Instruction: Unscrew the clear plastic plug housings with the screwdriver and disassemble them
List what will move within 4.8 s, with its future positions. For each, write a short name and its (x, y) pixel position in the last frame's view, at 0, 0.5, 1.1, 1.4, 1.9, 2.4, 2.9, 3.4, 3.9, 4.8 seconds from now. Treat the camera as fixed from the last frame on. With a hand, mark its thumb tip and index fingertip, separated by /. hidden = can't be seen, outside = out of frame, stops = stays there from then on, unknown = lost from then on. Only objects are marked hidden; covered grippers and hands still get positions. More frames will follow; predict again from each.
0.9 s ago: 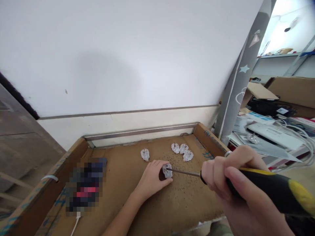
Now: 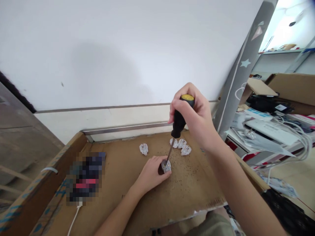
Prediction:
black and yellow screwdriver: (177, 128) (174, 127) (174, 129) (173, 132) (170, 131) (168, 132) (168, 135) (192, 144) (175, 135) (180, 124)
left hand: (169, 173)/(169, 160) (168, 166)/(170, 162) stops
right hand: (176, 102)/(180, 108) (168, 99)/(171, 102) (160, 100)/(167, 102) (164, 114)/(161, 109) (154, 117)/(160, 112) (161, 115)/(160, 112) (159, 123)/(159, 118) (210, 118)/(194, 128) (175, 100)/(180, 111) (178, 91)/(179, 102)

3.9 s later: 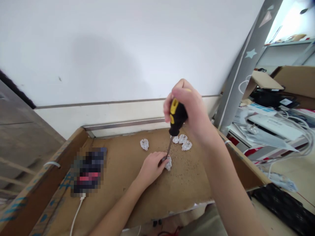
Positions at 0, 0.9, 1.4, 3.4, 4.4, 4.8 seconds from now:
black and yellow screwdriver: (175, 127) (180, 117) (180, 121) (187, 123) (181, 125) (181, 123)
left hand: (168, 160)/(169, 158) (168, 160)/(170, 157) (168, 160)/(170, 158) (169, 160)/(170, 158) (171, 166)/(170, 156) (171, 167)/(170, 156)
right hand: (174, 89)/(179, 102) (178, 81)/(179, 94) (175, 77)/(173, 82) (192, 118)/(181, 103) (189, 123)/(181, 116) (190, 122)/(176, 112)

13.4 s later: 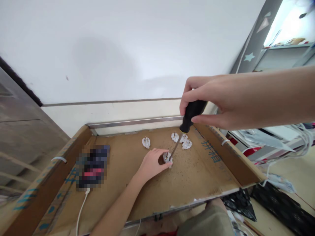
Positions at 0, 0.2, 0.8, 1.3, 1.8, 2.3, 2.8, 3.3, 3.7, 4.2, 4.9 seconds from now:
black and yellow screwdriver: (187, 123) (187, 120) (184, 122) (183, 123) (180, 122) (180, 122) (183, 111) (199, 146) (187, 152) (189, 154) (189, 154)
white plug body: (168, 159) (168, 158) (169, 160) (168, 161) (168, 161) (167, 161) (168, 161) (168, 161) (168, 161) (167, 158) (165, 150)
left hand: (170, 163)/(169, 153) (170, 164)/(168, 153) (171, 165)/(169, 155) (171, 165)/(170, 155) (171, 166)/(170, 155) (170, 166)/(170, 155) (162, 152)/(164, 150) (157, 150)/(159, 147) (150, 150)/(152, 146) (114, 158)/(107, 151) (164, 157)/(164, 146)
right hand: (196, 115)/(187, 116) (197, 114)/(186, 114) (192, 116)/(182, 114) (184, 119)/(178, 111) (182, 117)/(175, 107) (184, 121)/(183, 112) (192, 102)/(184, 94) (211, 163)/(208, 147) (189, 168)/(188, 161) (169, 163)/(166, 151) (164, 148)/(165, 144)

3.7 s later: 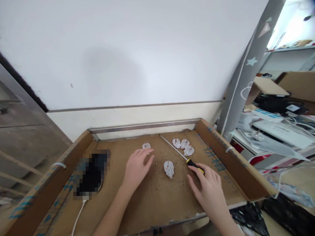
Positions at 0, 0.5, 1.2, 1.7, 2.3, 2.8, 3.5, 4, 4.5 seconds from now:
black and yellow screwdriver: (188, 161) (201, 172) stops
white plug body: (169, 168) (168, 166) (165, 157) (166, 163) (166, 167) stops
clear plastic plug cover: hidden hidden (170, 156) (176, 152) (178, 146) (178, 144) (171, 152) (171, 153) (178, 146)
left hand: (150, 157)/(152, 152) (113, 165)/(108, 157) (165, 164)/(165, 153) (174, 176)/(166, 160) (169, 172)/(171, 165) (173, 160)/(173, 159) (167, 148)/(168, 149) (166, 149)/(167, 149) (168, 159)/(170, 157)
right hand: (191, 178)/(190, 169) (170, 171)/(167, 158) (165, 155)/(166, 150) (171, 150)/(171, 147) (183, 143)/(178, 138) (182, 143)/(179, 138) (174, 148)/(169, 143) (173, 149)/(168, 145) (181, 144)/(178, 140)

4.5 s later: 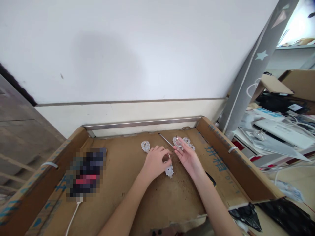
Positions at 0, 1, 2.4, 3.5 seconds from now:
clear plastic plug cover: (179, 145) (173, 149) (173, 152) (185, 143)
left hand: (169, 158)/(171, 156) (166, 151)/(170, 149) (165, 152)/(173, 143) (179, 162)/(178, 159)
right hand: (182, 143)/(179, 138) (174, 148)/(172, 140) (174, 148)/(169, 146) (188, 142)/(187, 135)

